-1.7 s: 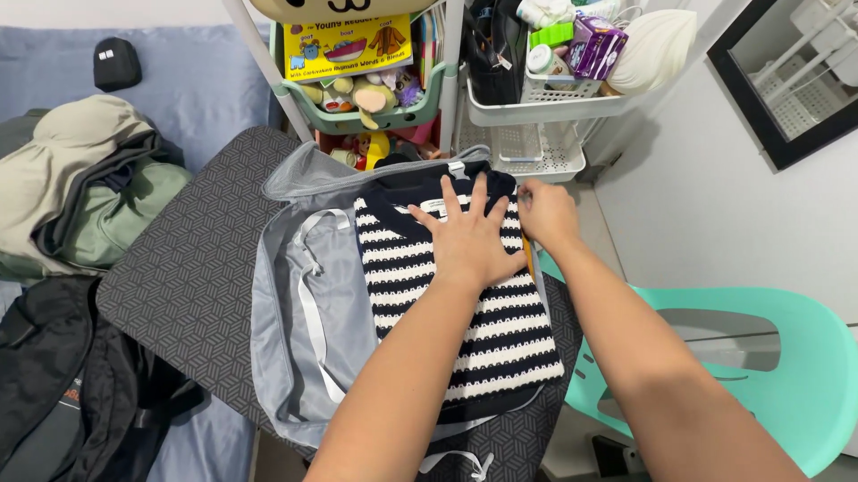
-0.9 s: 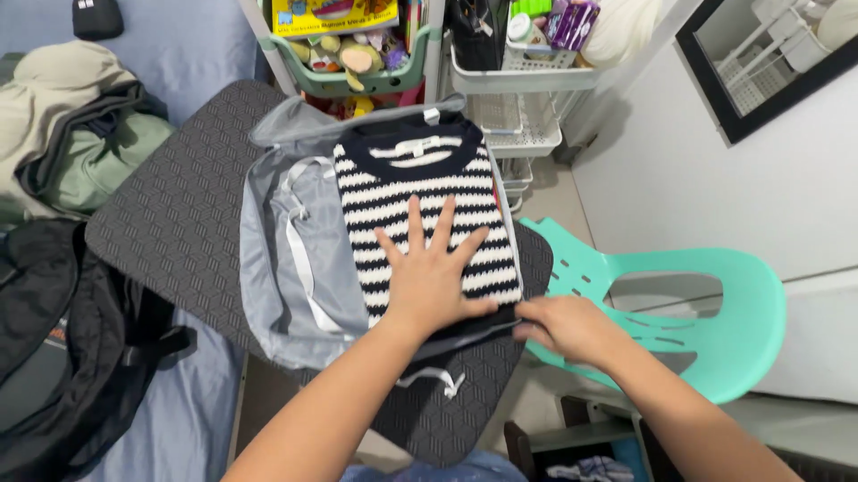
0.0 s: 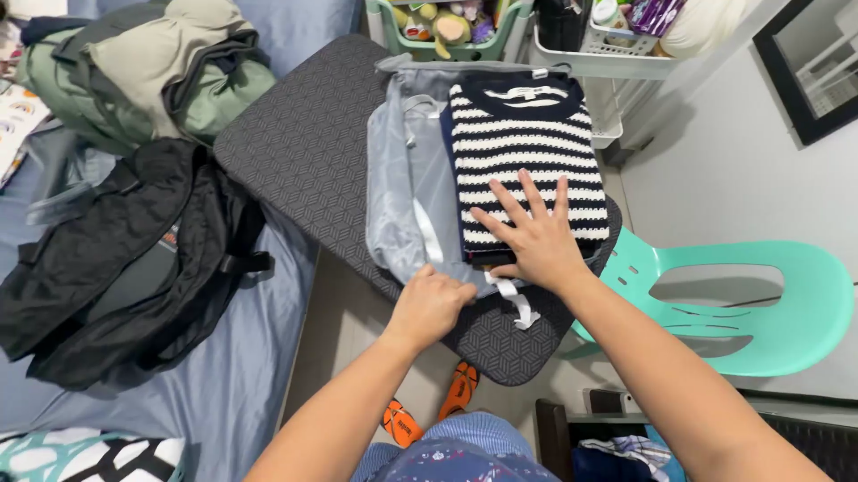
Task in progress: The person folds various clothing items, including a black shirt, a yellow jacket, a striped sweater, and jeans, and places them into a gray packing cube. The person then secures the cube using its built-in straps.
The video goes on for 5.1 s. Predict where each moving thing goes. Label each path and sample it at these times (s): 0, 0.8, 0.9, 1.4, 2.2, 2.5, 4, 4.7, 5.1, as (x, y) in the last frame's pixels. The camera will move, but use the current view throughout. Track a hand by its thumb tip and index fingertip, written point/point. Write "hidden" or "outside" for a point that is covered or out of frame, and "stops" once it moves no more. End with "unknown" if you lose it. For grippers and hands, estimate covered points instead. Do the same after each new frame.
white buckle strap: (516, 300) (508, 293) (527, 285) (551, 206) (555, 243) (552, 245) (540, 214) (540, 221) (548, 224)
white buckle strap: (426, 230) (426, 230) (426, 230) (426, 230) (431, 254) (434, 262) (412, 299) stops
left hand: (465, 302)/(463, 305) (495, 273)/(515, 246) (500, 255)/(519, 240) (497, 266)/(507, 247) (431, 204)/(426, 182) (425, 206)/(427, 180) (407, 216)/(409, 205) (518, 149)/(520, 118) (527, 146)/(519, 119)
right hand: (493, 278)/(472, 212) (502, 298)/(500, 306) (540, 289)/(535, 312) (566, 130)/(550, 130) (543, 152)/(552, 132) (537, 154)/(540, 140) (559, 158)/(577, 147) (531, 89)/(532, 93) (533, 122)/(534, 130)

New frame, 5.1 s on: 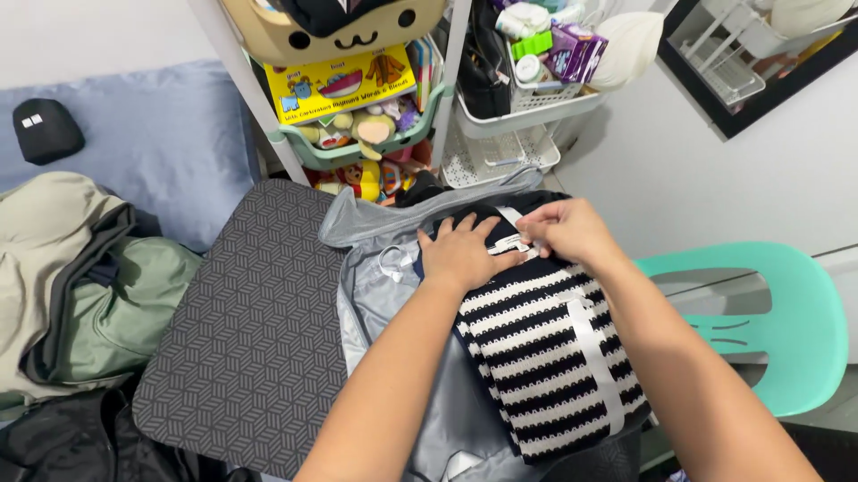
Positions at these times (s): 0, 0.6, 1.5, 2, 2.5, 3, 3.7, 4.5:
white buckle strap: (595, 359) (595, 349) (555, 273) (569, 312) (572, 317) (571, 319) (570, 310) (579, 309)
left hand: (526, 262)/(494, 217) (501, 205)/(483, 215) (516, 193)/(520, 195) (532, 225)/(527, 238) (533, 224)/(524, 236) (533, 231)/(528, 242) (499, 278)/(452, 254) (532, 252)/(498, 206)
right hand: (515, 222)/(515, 224) (573, 296)/(565, 274) (554, 282)/(562, 267) (554, 267)/(561, 260) (555, 269)/(561, 258) (546, 262)/(549, 252) (575, 209)/(571, 219) (533, 242)/(552, 240)

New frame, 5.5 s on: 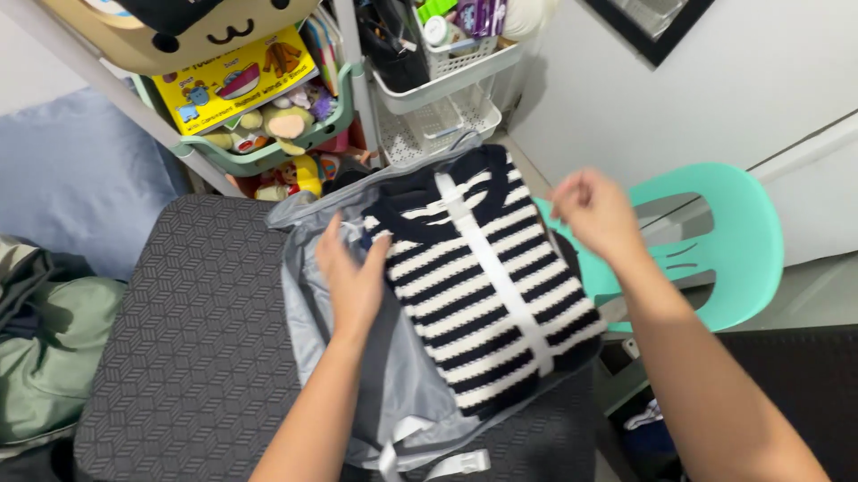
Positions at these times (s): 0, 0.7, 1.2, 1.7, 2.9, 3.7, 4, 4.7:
gray packing cube: (375, 355) (358, 337) (350, 351) (350, 351) hidden hidden hidden hidden
left hand: (391, 243)/(343, 215) (486, 412)/(434, 374) outside outside outside outside outside outside
right hand: (544, 199)/(555, 197) (606, 293)/(593, 266) (454, 435)/(437, 401) outside outside outside outside outside

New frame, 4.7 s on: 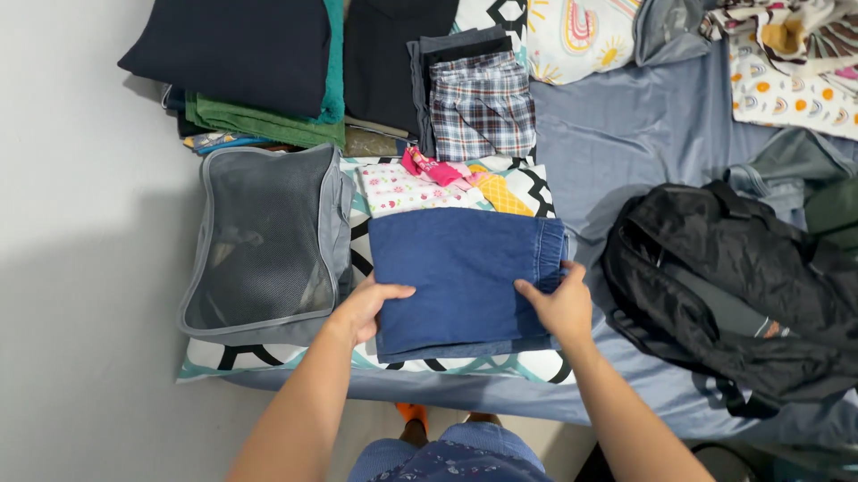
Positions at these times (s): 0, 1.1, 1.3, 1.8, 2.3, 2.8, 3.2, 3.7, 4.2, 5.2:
folded blue jeans stack: (466, 281) (427, 266) (451, 245) (461, 291) (443, 290) (422, 286) (387, 278) (422, 281) (438, 278) (448, 269)
left hand: (411, 291)/(406, 264) (359, 268)/(343, 246) (367, 261)/(349, 230) (392, 304)/(370, 297) (385, 281)/(368, 280) (378, 281)/(364, 275) (346, 288)/(350, 290) (368, 288)/(359, 267) (388, 263)/(381, 253) (434, 281)/(389, 228)
right hand: (518, 287)/(571, 263) (488, 263)/(507, 264) (537, 250)/(544, 239) (538, 293)/(560, 280) (498, 307)/(549, 301) (499, 293)/(524, 297) (438, 305)/(488, 273) (505, 290)/(539, 271) (515, 283)/(529, 274) (455, 283)/(509, 268)

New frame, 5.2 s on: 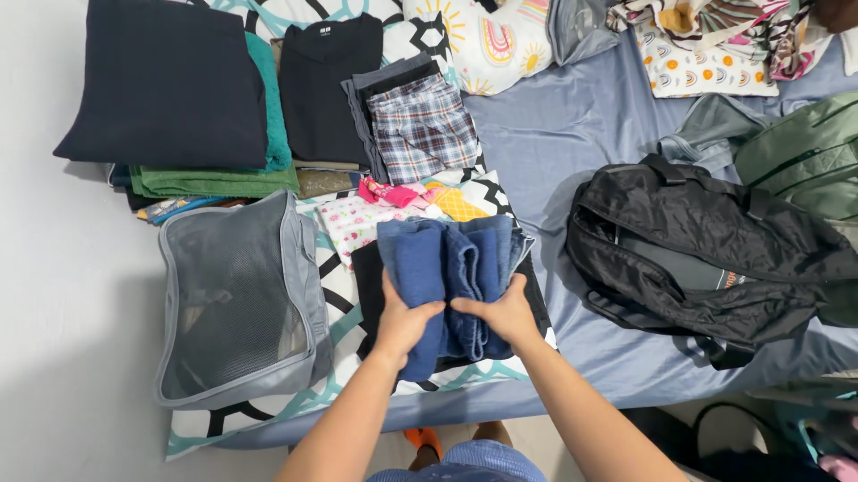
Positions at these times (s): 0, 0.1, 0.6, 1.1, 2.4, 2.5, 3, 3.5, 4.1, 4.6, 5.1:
folded blue jeans stack: (446, 292) (447, 291) (504, 305) outside outside outside outside outside outside outside outside
left hand: (438, 303)/(384, 265) (428, 306)/(383, 264) (459, 327)/(428, 250) outside outside outside outside outside outside outside outside
right hand: (457, 301)/(503, 275) (472, 297)/(499, 270) (533, 328)/(550, 295) outside outside outside outside outside outside outside outside

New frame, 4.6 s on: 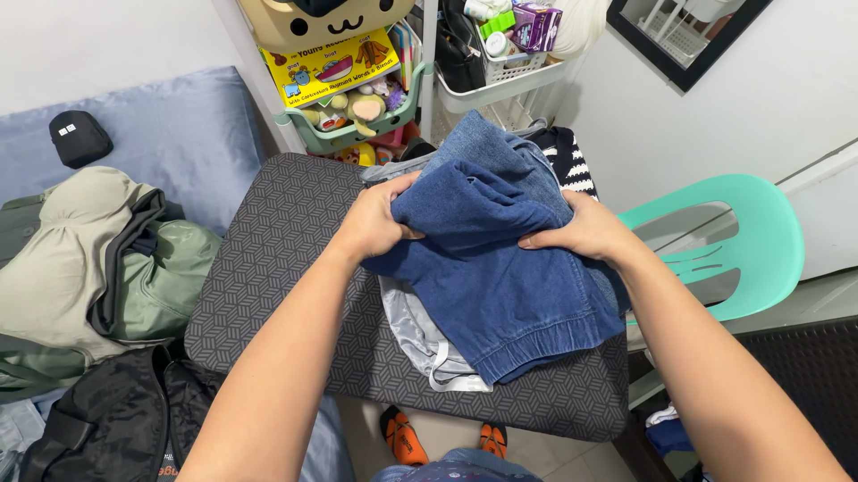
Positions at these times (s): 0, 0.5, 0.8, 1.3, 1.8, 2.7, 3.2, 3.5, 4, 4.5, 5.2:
gray packing cube: (416, 321) (414, 292) (417, 304) (389, 288) (398, 315) (404, 303) (396, 300) stops
folded blue jeans stack: (493, 252) (505, 249) (501, 253) (466, 253) (465, 251) (472, 247) (466, 245) (467, 249) (403, 214) (338, 279) (362, 266)
left hand: (424, 239)/(434, 171) (390, 245)/(370, 226) (394, 265)/(391, 243) (383, 341)/(396, 332) (410, 382)/(417, 363) (412, 374)/(411, 375) (395, 306)/(397, 295) (482, 307)/(421, 264) (338, 253)/(372, 242) (325, 327)/(246, 300) (374, 317)/(313, 313)
right hand: (527, 248)/(535, 213) (532, 239)/(535, 210) (533, 239)/(535, 210) (490, 232)/(494, 206) (489, 229)/(502, 202) (491, 242)/(521, 197) (488, 257)/(516, 199) (492, 244)/(498, 214) (455, 169)/(432, 138) (383, 297)/(413, 266) (438, 233)/(447, 235)

